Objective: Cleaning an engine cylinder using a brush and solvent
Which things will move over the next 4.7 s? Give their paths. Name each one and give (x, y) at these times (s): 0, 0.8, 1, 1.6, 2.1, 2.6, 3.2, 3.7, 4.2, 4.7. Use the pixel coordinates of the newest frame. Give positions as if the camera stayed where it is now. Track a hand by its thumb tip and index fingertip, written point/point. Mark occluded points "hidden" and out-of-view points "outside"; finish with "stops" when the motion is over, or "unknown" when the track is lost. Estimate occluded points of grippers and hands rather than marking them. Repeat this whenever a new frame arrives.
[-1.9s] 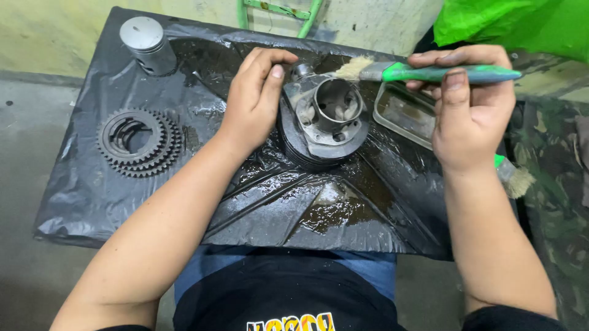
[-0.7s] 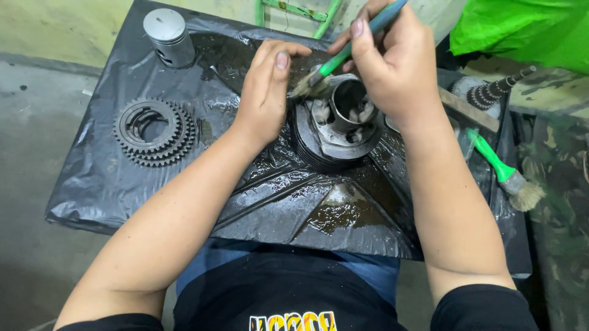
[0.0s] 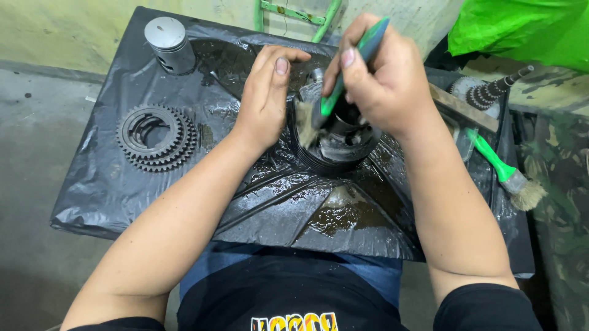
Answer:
paintbrush with green and grey handle: (339, 85) (331, 112) (320, 100) (319, 104) (324, 120) (325, 131) (327, 129) (310, 136) (304, 135) (316, 135)
right hand: (338, 51)/(345, 58) (322, 96)/(327, 98) (311, 98)/(315, 85) (298, 102)/(306, 96) (295, 120)/(312, 122) (294, 134)/(308, 142) (298, 132)/(315, 141) (282, 137)/(303, 144) (278, 129)/(302, 134) (285, 130)/(313, 138)

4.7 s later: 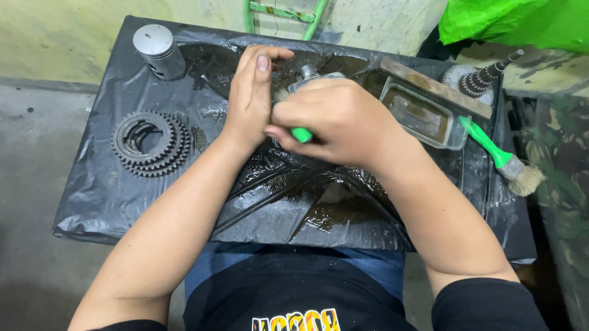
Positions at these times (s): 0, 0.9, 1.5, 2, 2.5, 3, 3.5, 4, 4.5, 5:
paintbrush with green and grey handle: (299, 132) (363, 97) (351, 111) (360, 100) (372, 64) (390, 70) (388, 63) (386, 56) (378, 48) (362, 38)
right hand: (268, 129)/(297, 135) (333, 92)/(365, 108) (327, 99)/(338, 116) (326, 98)/(354, 114) (339, 61)/(357, 72) (382, 4)/(384, 54) (376, 4)/(381, 44) outside outside/(373, 49) (369, 2)/(365, 17)

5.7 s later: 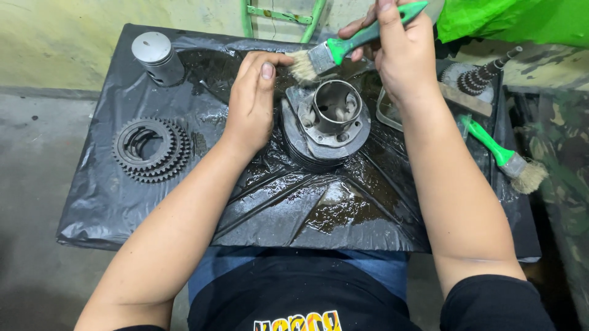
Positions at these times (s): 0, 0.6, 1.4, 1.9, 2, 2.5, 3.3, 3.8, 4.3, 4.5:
paintbrush with green and grey handle: (354, 41) (369, 39) (352, 53) (376, 42) (374, 42) (391, 81) (425, 90) (419, 96) (414, 117) (407, 122)
left hand: (267, 67)/(290, 64) (266, 67)/(290, 65) (268, 65)/(292, 63) (268, 65)/(290, 61) (270, 66)/(291, 63) (272, 67)/(293, 63) (282, 69)/(299, 65) (285, 73)/(301, 70) stops
right hand: outside/(366, 26) outside/(375, 34) (373, 3)/(362, 32) (382, 5)/(379, 24) (376, 12)/(378, 23) (409, 75)/(398, 73) (462, 59)/(433, 79) (424, 74)/(416, 96) (419, 92)/(415, 121) (417, 91)/(398, 120)

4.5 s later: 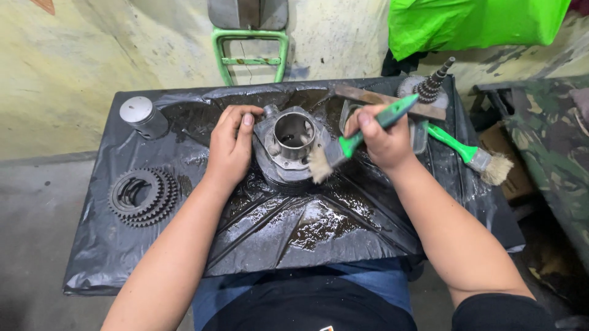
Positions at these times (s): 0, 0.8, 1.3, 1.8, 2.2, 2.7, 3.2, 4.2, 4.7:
paintbrush with green and grey handle: (359, 138) (360, 142) (359, 138) (360, 132) (335, 178) (356, 132) (375, 107) (371, 112) (356, 110)
left hand: (246, 115)/(261, 111) (248, 114)/(262, 112) (246, 114)/(261, 113) (246, 114)/(261, 112) (249, 115)/(262, 114) (248, 115)/(263, 114) (249, 116)/(264, 115) (268, 131)/(268, 116) (277, 145)/(277, 123)
right hand: (359, 112)/(353, 138) (363, 118)/(365, 144) (363, 118)/(369, 141) (365, 108)/(356, 130) (326, 185)/(328, 180) (368, 103)/(353, 125) (393, 82)/(372, 104) (381, 88)/(368, 107) (361, 97)/(352, 108)

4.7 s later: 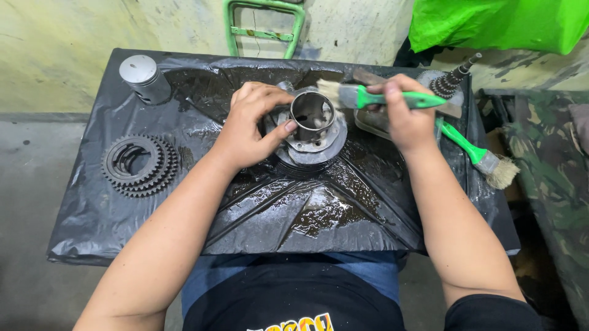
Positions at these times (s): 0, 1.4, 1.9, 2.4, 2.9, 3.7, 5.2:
paintbrush with green and grey handle: (377, 98) (378, 97) (380, 99) (381, 104) (380, 98) (395, 104) (383, 110)
right hand: (385, 85)/(372, 95) (396, 76)/(375, 91) (392, 81)/(374, 97) (400, 82)/(380, 97) (394, 78)/(373, 92) (417, 75)/(388, 97) (399, 87)/(377, 104)

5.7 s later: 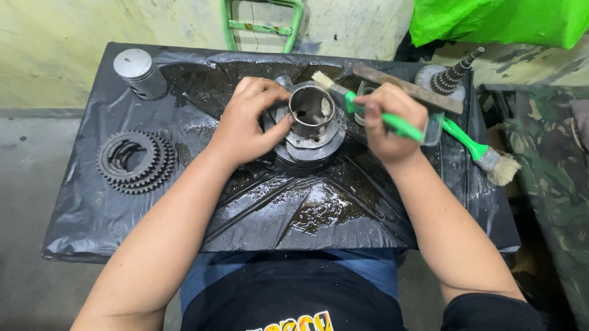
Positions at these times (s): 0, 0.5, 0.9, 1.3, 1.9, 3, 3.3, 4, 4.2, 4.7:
paintbrush with green and grey handle: (364, 109) (392, 97) (379, 109) (397, 87) (363, 113) (385, 100) (378, 105) (374, 106) (382, 88) (389, 80)
right hand: (368, 101)/(356, 109) (412, 63)/(387, 92) (394, 89)/(371, 102) (427, 76)/(394, 82) (366, 109)/(356, 113) (406, 77)/(378, 99) (393, 79)/(370, 102) (382, 90)/(360, 104) (397, 84)/(371, 86) (394, 76)/(387, 73)

